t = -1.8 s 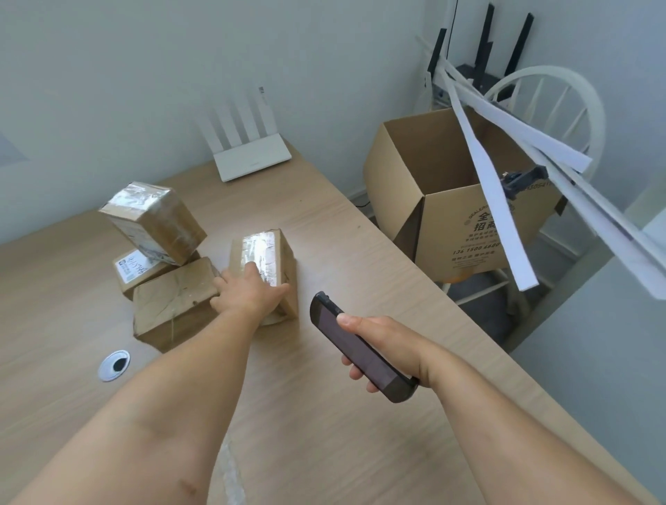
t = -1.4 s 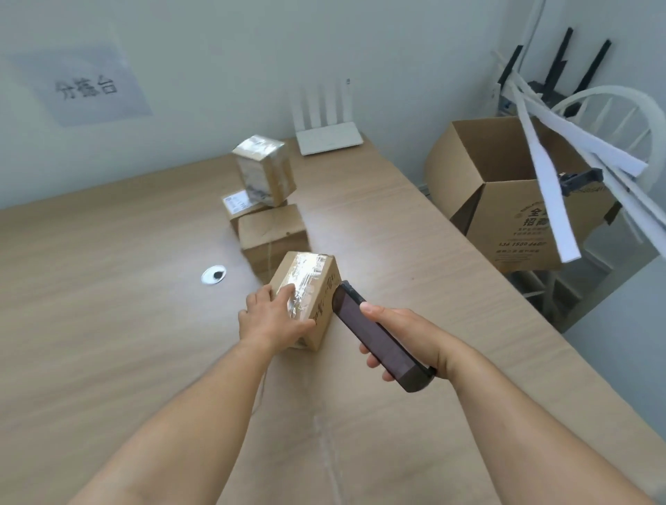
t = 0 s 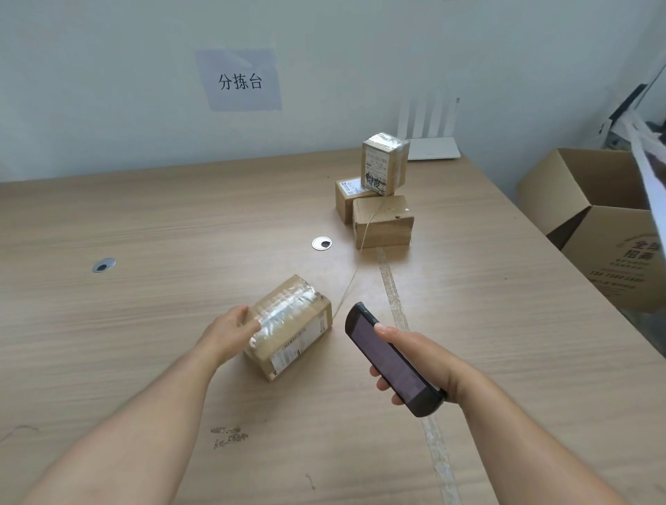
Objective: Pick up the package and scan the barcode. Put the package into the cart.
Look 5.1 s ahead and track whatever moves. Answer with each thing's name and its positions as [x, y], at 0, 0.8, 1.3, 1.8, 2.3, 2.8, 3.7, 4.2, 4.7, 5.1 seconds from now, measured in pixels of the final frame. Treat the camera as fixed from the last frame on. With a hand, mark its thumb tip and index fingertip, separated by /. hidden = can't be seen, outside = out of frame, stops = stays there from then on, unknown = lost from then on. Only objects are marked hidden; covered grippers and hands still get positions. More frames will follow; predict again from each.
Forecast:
black handheld barcode scanner: [393, 360] [369, 384] [361, 405] [334, 431] [274, 472] outside hidden hidden hidden hidden
long cardboard package with shiny tape: [287, 326] [279, 321] [274, 304] [253, 316] [157, 399] outside hidden hidden hidden hidden
left hand: [264, 323]/[255, 307] [267, 356]/[250, 302] [256, 333]/[242, 287] [233, 346]/[216, 295] [127, 468]/[87, 404] outside unknown
right hand: [375, 330]/[366, 356] [345, 355]/[347, 380] [334, 380]/[339, 403] [300, 405]/[315, 427] [222, 457]/[245, 478] outside unknown

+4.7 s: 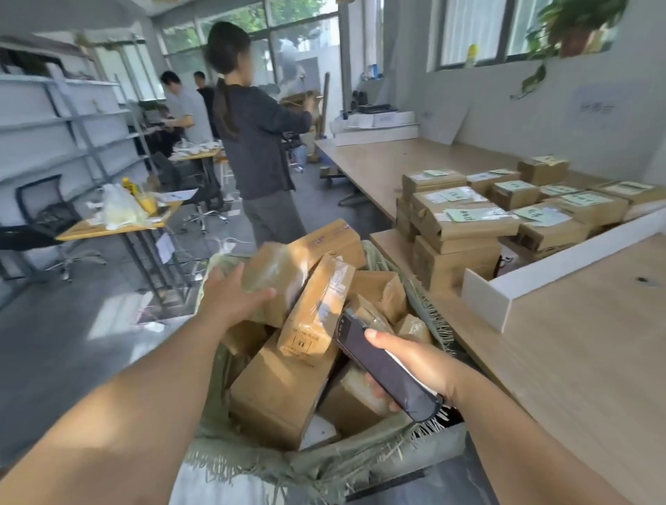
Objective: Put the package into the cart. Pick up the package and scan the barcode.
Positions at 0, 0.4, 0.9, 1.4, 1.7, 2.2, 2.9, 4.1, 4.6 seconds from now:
black handheld barcode scanner: [387, 368] [382, 374] outside hidden hidden hidden hidden hidden hidden
long cardboard package with shiny tape: [273, 283] [285, 302] stops
left hand: [273, 286]/[245, 262] [317, 259]/[317, 248] [536, 381]/[521, 381] unknown
right hand: [360, 336]/[361, 364] [359, 347]/[369, 374] outside unknown

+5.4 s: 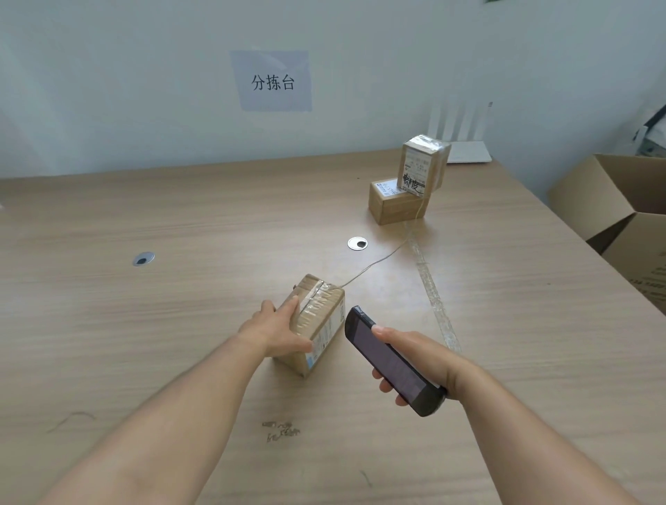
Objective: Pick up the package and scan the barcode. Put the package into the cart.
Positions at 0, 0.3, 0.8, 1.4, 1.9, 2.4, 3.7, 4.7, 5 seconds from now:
black handheld barcode scanner: [393, 361] [379, 379] [352, 406] [278, 474] outside outside hidden hidden hidden
cardboard package with blue-cornered label: [309, 323] [285, 306] [255, 316] [210, 343] outside outside hidden hidden hidden
left hand: [310, 344]/[295, 292] [267, 326]/[264, 283] [230, 334]/[236, 288] [178, 367]/[184, 311] outside outside unknown
right hand: [371, 331]/[368, 357] [358, 348]/[355, 372] [321, 380]/[330, 406] [237, 449]/[259, 472] outside outside unknown

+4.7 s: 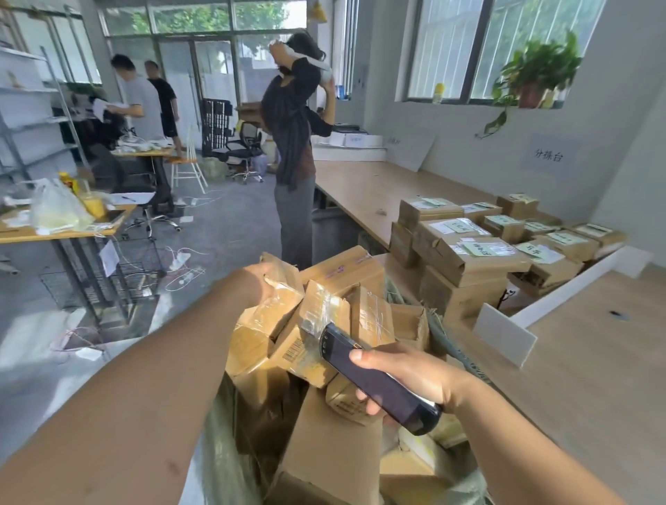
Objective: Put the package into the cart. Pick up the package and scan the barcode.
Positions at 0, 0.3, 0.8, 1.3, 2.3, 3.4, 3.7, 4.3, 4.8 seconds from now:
black handheld barcode scanner: [379, 379] [406, 390] outside hidden hidden hidden hidden hidden hidden
left hand: [270, 289]/[266, 262] [295, 264]/[280, 235] [624, 422]/[604, 389] outside unknown
right hand: [353, 359]/[352, 378] [387, 370]/[375, 383] outside unknown

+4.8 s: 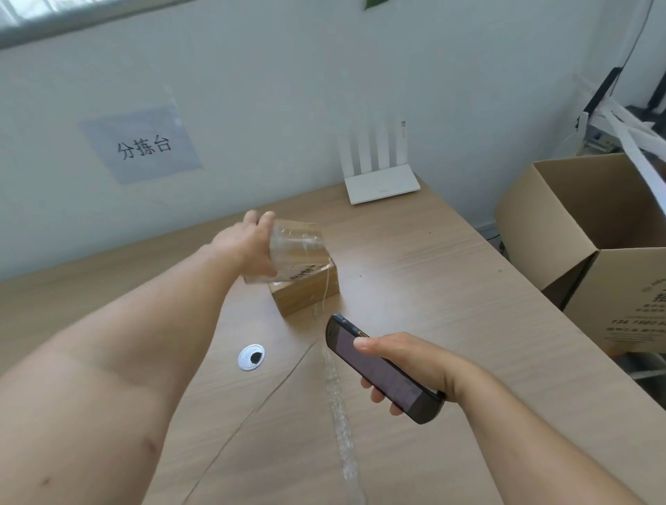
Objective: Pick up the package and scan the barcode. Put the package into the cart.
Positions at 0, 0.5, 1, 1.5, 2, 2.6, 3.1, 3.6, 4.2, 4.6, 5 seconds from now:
black handheld barcode scanner: [383, 369] outside outside outside outside outside outside hidden hidden hidden hidden
small taped package with black markings: [288, 251] [160, 399] outside outside outside outside outside hidden hidden hidden hidden
left hand: [271, 269]/[270, 211] [94, 488]/[91, 412] outside outside outside outside unknown
right hand: [353, 345]/[357, 368] outside outside outside outside outside unknown

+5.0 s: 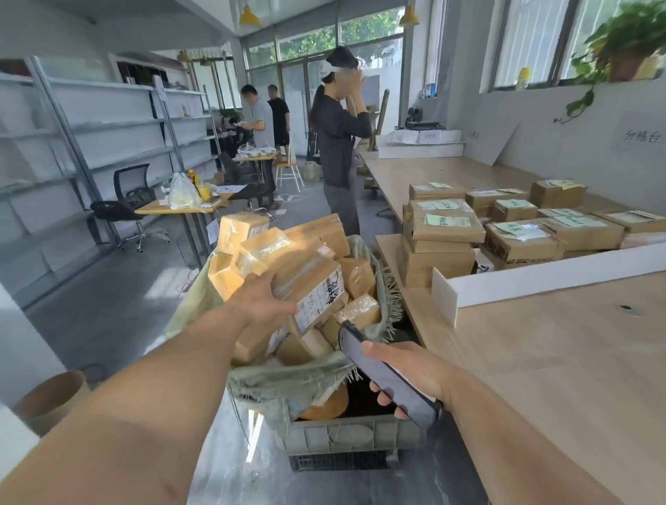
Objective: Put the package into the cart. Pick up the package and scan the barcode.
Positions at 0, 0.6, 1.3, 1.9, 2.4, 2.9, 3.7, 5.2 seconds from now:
black handheld barcode scanner: [388, 375] [402, 318] [281, 305] [283, 309] [315, 300] [420, 361] hidden hidden
small taped package with black markings: [308, 285] [326, 236] [183, 264] [215, 292] hidden hidden hidden hidden
left hand: [297, 305]/[276, 267] [326, 246]/[305, 226] [191, 272]/[161, 261] [222, 285]/[216, 267] [283, 256]/[283, 250] [389, 283]/[393, 275] outside unknown
right hand: [359, 348]/[363, 370] [377, 295]/[386, 322] [255, 289]/[266, 312] [259, 292]/[272, 316] [294, 277]/[304, 304] [407, 328]/[410, 360] unknown

